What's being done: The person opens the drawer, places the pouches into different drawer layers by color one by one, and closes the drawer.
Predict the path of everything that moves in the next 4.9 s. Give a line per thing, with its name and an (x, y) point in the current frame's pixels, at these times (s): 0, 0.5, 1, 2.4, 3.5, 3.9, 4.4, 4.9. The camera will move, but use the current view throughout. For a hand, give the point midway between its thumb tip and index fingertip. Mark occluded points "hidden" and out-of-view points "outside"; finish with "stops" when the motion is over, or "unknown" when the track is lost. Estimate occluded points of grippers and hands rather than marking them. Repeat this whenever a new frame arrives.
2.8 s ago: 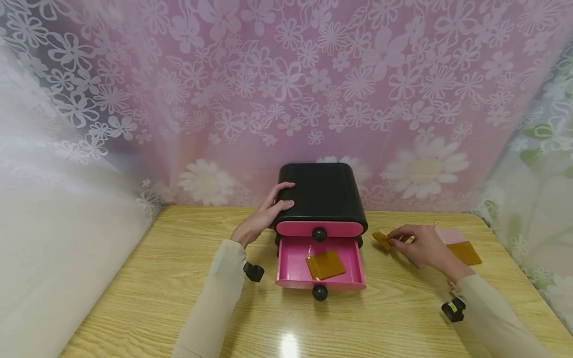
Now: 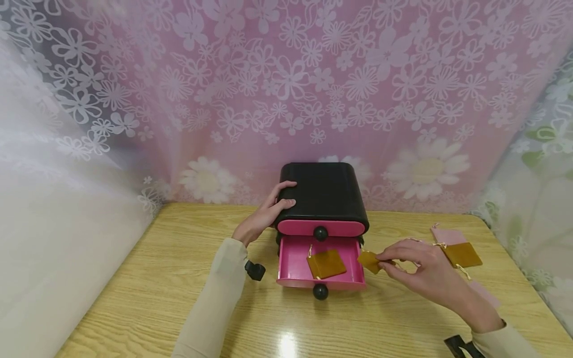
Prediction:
mustard yellow drawstring pouch: (369, 262) (362, 261) (347, 260) (325, 259) (320, 260) (321, 265) stops
right hand: (387, 266) (377, 266) (364, 265) (342, 262) (335, 264) (341, 261) (362, 254) (394, 249)

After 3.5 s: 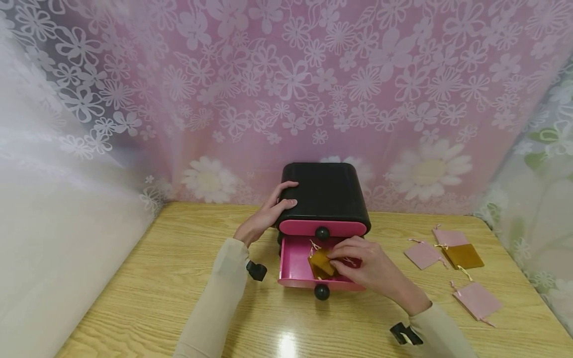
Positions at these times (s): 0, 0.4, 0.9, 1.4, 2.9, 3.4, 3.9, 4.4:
right hand: (337, 264) (342, 262) (364, 255) (396, 250) (463, 244) (471, 243) (470, 248) (466, 254)

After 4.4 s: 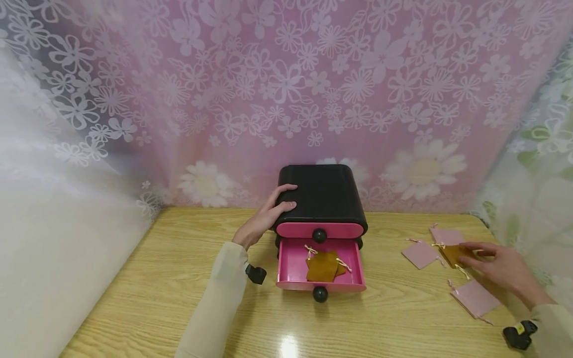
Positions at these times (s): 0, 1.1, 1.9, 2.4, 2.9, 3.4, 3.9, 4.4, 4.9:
mustard yellow drawstring pouch: (456, 255) (453, 256) (454, 251) (445, 253) (432, 254) (417, 254) (409, 255) (400, 257) (388, 257)
right hand: (463, 253) (462, 254) (464, 249) (456, 250) (445, 252) (432, 254) (424, 256) (414, 257) (405, 257)

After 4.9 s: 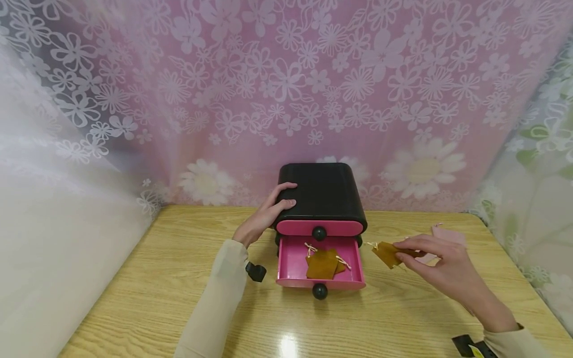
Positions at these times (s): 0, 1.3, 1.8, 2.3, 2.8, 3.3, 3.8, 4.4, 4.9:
mustard yellow drawstring pouch: (388, 254) (359, 254) (348, 255) (337, 257) (329, 258) (325, 257) stops
right hand: (404, 254) (375, 256) (361, 256) (350, 259) (343, 261) (339, 261) (338, 261) (345, 266) (348, 278)

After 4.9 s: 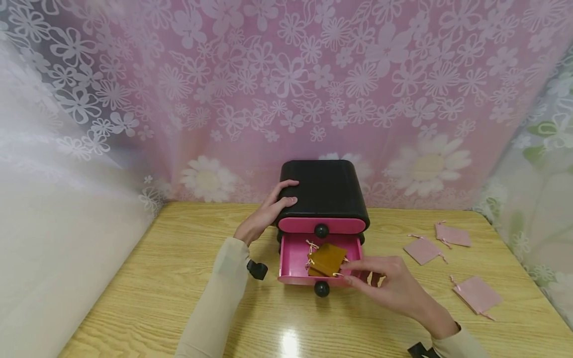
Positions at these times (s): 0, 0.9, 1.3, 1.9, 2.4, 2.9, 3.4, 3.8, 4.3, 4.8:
pink drawer with black knob: (322, 264) (322, 264) (323, 263) (322, 261) (322, 260) (322, 256) (322, 254) (322, 252) stops
right hand: (351, 276) (328, 296) (327, 295) (328, 290) (329, 288) (329, 280) (329, 273) (329, 269) (329, 264) (329, 258)

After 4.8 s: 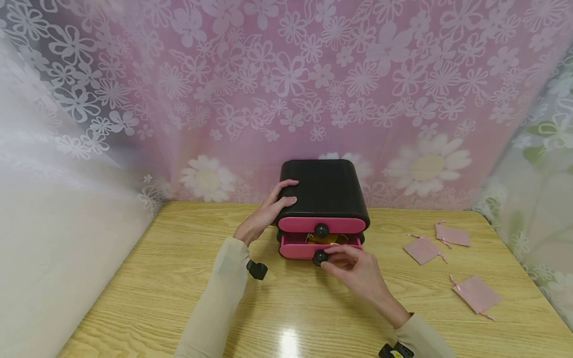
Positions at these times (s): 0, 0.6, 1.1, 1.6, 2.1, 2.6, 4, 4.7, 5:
right hand: (329, 258) (328, 251) (328, 248) (331, 250) (330, 259) (327, 262) (323, 269) (324, 277) (324, 281)

